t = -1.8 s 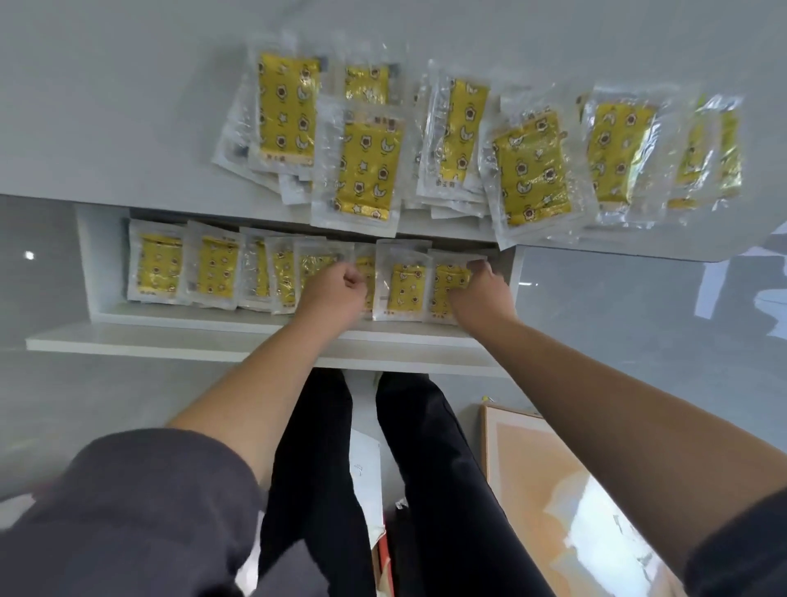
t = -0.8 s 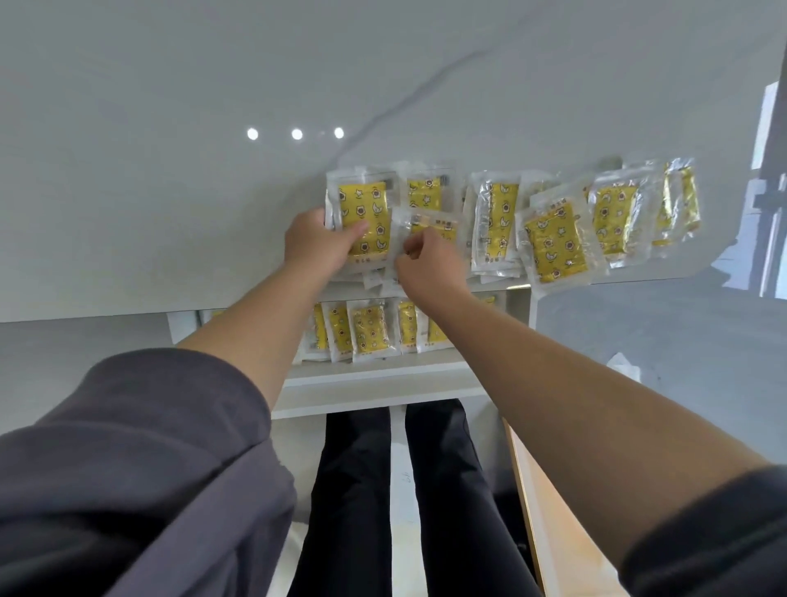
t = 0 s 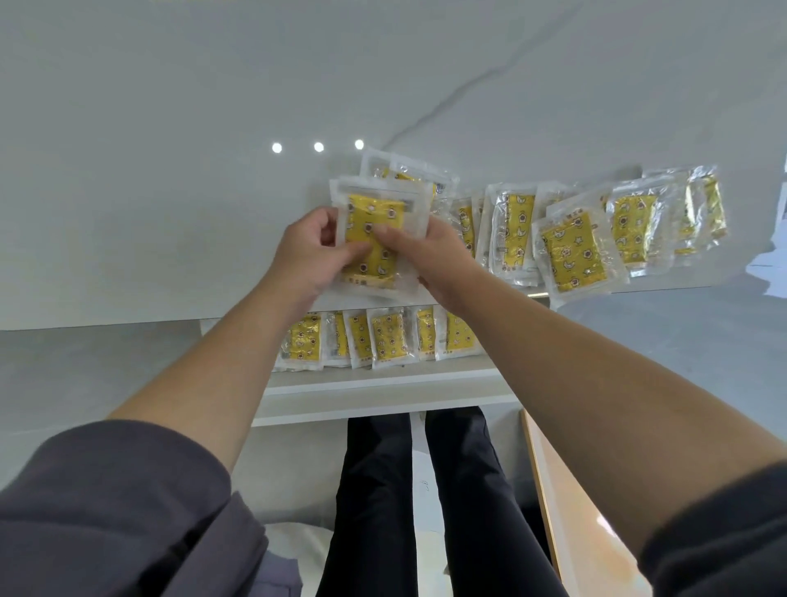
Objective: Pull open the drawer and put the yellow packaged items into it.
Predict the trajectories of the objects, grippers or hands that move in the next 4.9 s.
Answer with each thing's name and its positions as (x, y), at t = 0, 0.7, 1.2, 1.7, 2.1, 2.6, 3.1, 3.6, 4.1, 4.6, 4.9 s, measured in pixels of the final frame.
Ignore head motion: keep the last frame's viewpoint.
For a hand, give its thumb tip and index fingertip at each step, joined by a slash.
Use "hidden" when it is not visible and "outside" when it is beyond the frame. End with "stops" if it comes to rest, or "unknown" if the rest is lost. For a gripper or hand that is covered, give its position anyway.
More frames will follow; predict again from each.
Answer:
stack of yellow packets: (375, 238) (459, 255) (497, 372) (513, 350) (478, 336) (382, 344) (351, 341) (367, 338) stops
bunch of yellow packets: (432, 254) (403, 247) (394, 379) (425, 327) (404, 326) (283, 346) (261, 341) (246, 334) (255, 342) stops
left hand: (369, 244)/(364, 222) (396, 214)/(379, 220) (383, 369)/(372, 355) (416, 316)/(412, 312) (415, 310)/(401, 312) (284, 344)/(267, 337) (250, 358)/(220, 327) (287, 343)/(291, 308) (313, 338)/(320, 299) (358, 331)/(348, 294) (397, 338)/(397, 324)
right hand: (374, 230)/(377, 230) (456, 247)/(462, 243) (500, 367)/(491, 359) (516, 344)/(512, 336) (483, 337)/(485, 328) (390, 342)/(394, 321) (344, 333)/(354, 318) (384, 327)/(394, 297) (393, 327)/(381, 286) (456, 332)/(453, 292) (462, 352)/(452, 313)

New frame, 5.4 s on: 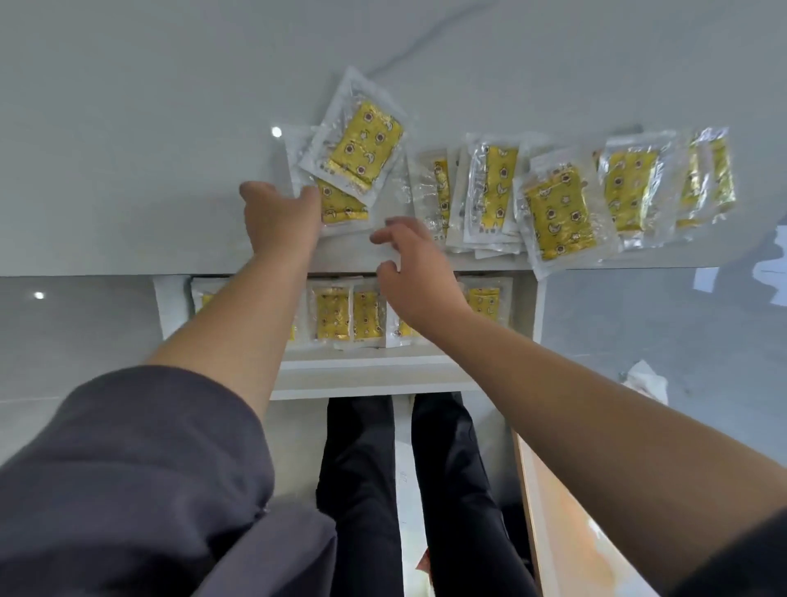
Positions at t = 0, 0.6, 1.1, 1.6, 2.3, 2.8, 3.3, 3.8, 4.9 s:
small bunch of yellow packets: (358, 150) (346, 160) (445, 200) (658, 180) (657, 182) (609, 215) (517, 318) (491, 297) (478, 302)
yellow packet in clear wrapper: (561, 214) (561, 214) (561, 214) (549, 210) (549, 219) (508, 270) (427, 338) (407, 323) (421, 313)
left hand: (307, 188)/(275, 189) (307, 161)/(309, 156) (388, 215)/(410, 193) (568, 192)/(526, 179) (544, 172)/(537, 178) (491, 229)/(505, 225) (432, 304)/(451, 307) (396, 286)/(415, 279) (403, 289)/(411, 266)
right hand: (393, 260)/(375, 234) (351, 205)/(352, 163) (444, 203)/(439, 209) (670, 195)/(649, 189) (669, 189)/(660, 177) (627, 229)/(613, 214) (523, 329)/(520, 317) (491, 302)/(498, 292) (490, 310)/(494, 303)

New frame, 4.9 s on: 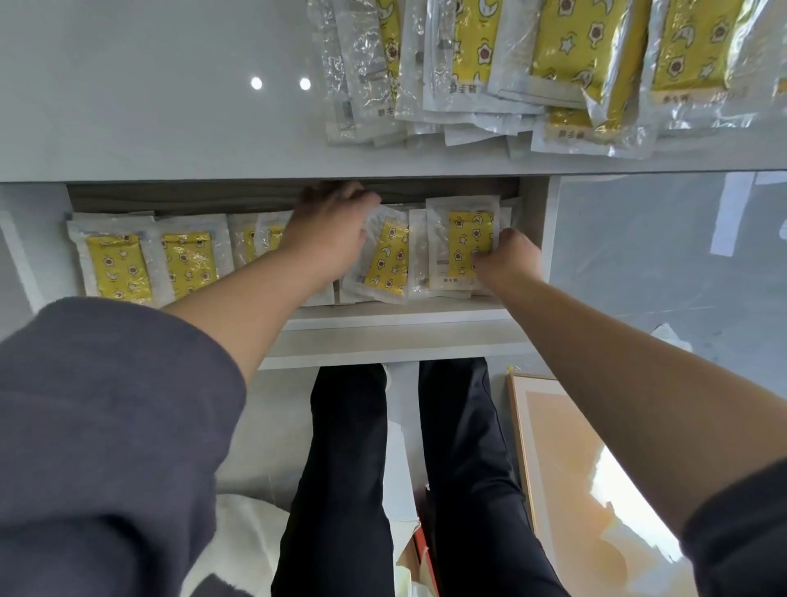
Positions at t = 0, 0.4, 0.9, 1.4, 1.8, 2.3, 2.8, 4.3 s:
small bunch of yellow packets: (467, 245) (479, 249) (483, 249) (488, 245) stops
stack of yellow packets: (473, 39) (473, 39) (473, 39) (473, 39) (418, 36) (505, 63) (515, 74) (481, 85)
bunch of yellow packets: (363, 62) (363, 62) (363, 62) (363, 62) (363, 62) (363, 62) (384, 62) (233, 132)
left hand: (362, 223)/(373, 191) (323, 225)/(331, 218) (407, 226)/(409, 226) (447, 13)/(427, 39) (400, 46)/(381, 50) outside/(354, 17) (360, 22)/(334, 33) (160, 5)/(156, 3)
right hand: (481, 252)/(487, 243) (506, 258)/(504, 261) (536, 244)/(528, 249) (564, 112)/(542, 134) (558, 85)/(534, 104) outside/(527, 24) (536, 12)/(545, 25) (499, 57)/(501, 53)

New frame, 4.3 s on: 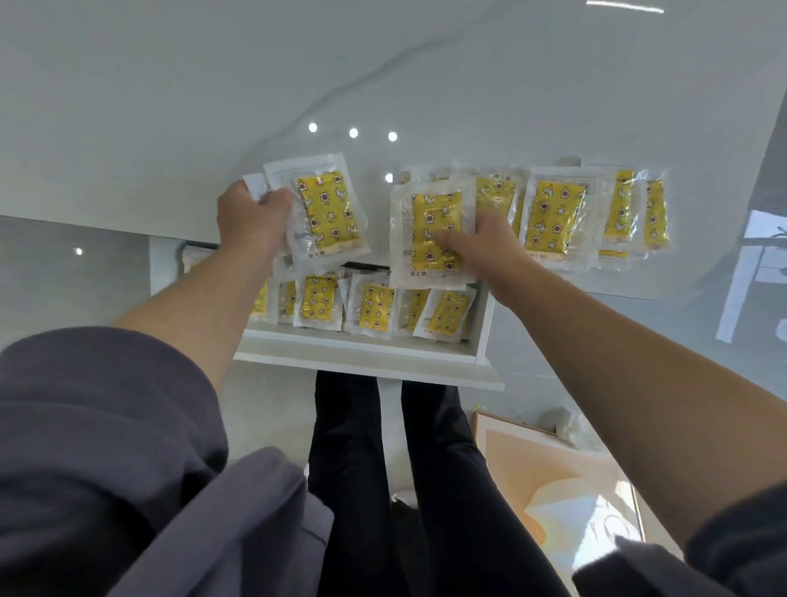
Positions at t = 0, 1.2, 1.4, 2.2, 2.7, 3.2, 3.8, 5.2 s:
stack of yellow packets: (434, 231) (372, 293) (372, 318) (375, 307) (306, 306) (359, 307) (354, 302) hidden
bunch of yellow packets: (301, 240) (263, 302) (260, 314) (269, 297) (255, 291) (246, 280) (252, 285) (252, 285)
yellow packet in clear wrapper: (325, 211) (358, 171) stops
left hand: (283, 191)/(280, 185) (256, 289)/(260, 286) (254, 301)/(253, 302) (286, 270)/(281, 268) (244, 269)/(244, 258) (281, 303)/(292, 270) (288, 297)/(305, 261) (383, 224)/(386, 226)
right hand: (433, 233)/(439, 226) (370, 295)/(369, 285) (368, 319)/(372, 310) (370, 308)/(382, 294) (303, 305)/(337, 289) (358, 303)/(372, 293) (408, 299)/(419, 271) (416, 258)/(406, 248)

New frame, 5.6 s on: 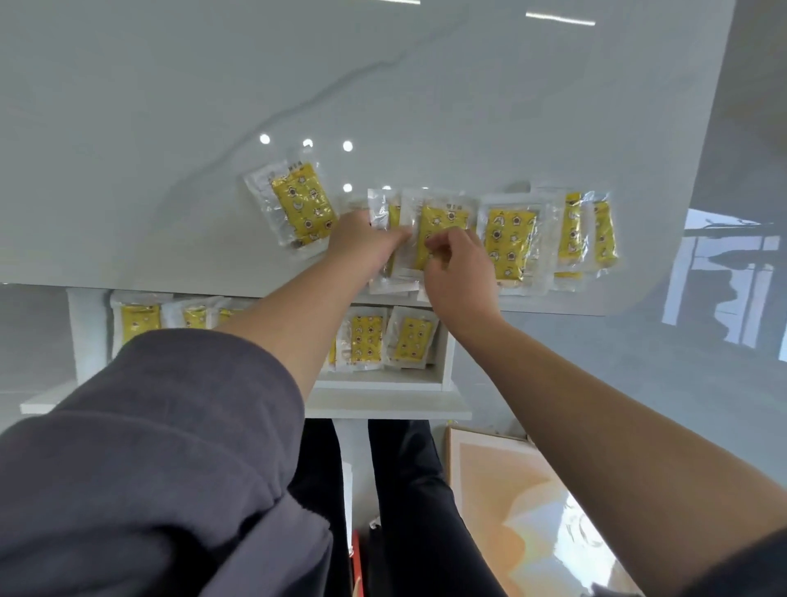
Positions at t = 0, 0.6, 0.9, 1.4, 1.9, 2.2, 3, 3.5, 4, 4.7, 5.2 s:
yellow packet in clear wrapper: (301, 203) (301, 203) (300, 198) (337, 218) (362, 248) (320, 308) (351, 334) (331, 339) (184, 340) (137, 326) (152, 330)
bunch of yellow packets: (439, 228) (424, 246) (459, 237) (461, 236) (465, 239) (421, 281) (412, 337) (399, 339) (292, 331) (184, 335) (190, 323)
left hand: (412, 221)/(388, 228) (366, 228)/(369, 244) (316, 202)/(249, 207) (342, 220)/(333, 220) (365, 248)/(350, 248) (322, 306)/(321, 292) (344, 335)/(333, 328) (326, 338)/(314, 331) (160, 336)/(155, 331) (116, 326)/(96, 309) (162, 343)/(154, 291)
right hand: (441, 258)/(429, 242) (411, 250)/(416, 250) (447, 236)/(452, 236) (447, 234)/(460, 243) (450, 233)/(461, 242) (413, 293)/(416, 283) (437, 345)/(435, 332) (401, 346)/(402, 336) (299, 336)/(303, 328) (206, 334)/(217, 347) (192, 341)/(189, 353)

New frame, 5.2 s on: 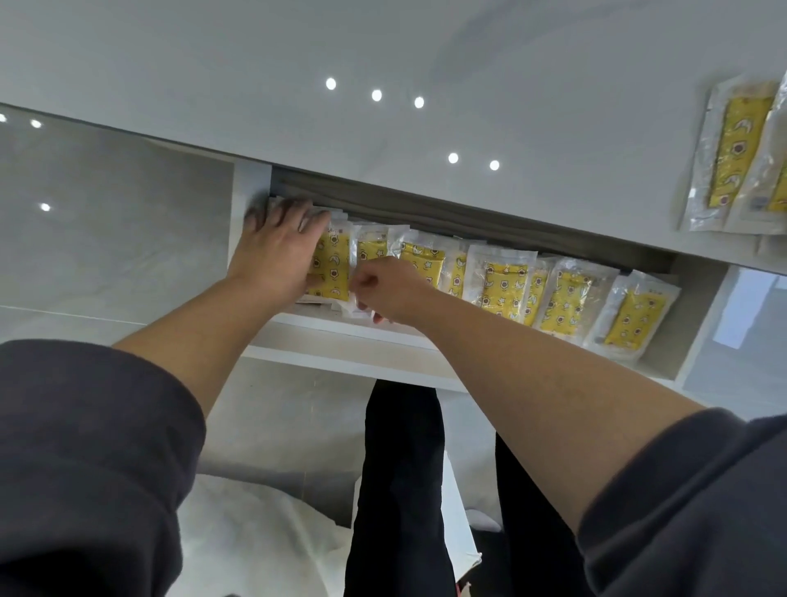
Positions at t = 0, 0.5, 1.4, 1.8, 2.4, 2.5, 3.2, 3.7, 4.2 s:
small bunch of yellow packets: (734, 151) (734, 151) (734, 151) (739, 127) (733, 141) (753, 136) hidden hidden hidden
left hand: (322, 278)/(323, 208) (295, 279)/(316, 209) (786, 142)/(722, 154) outside/(705, 113) (721, 121)/(711, 109) (747, 117)/(725, 95) outside outside outside
right hand: (367, 280)/(357, 297) (420, 290)/(405, 300) outside outside outside outside outside outside outside

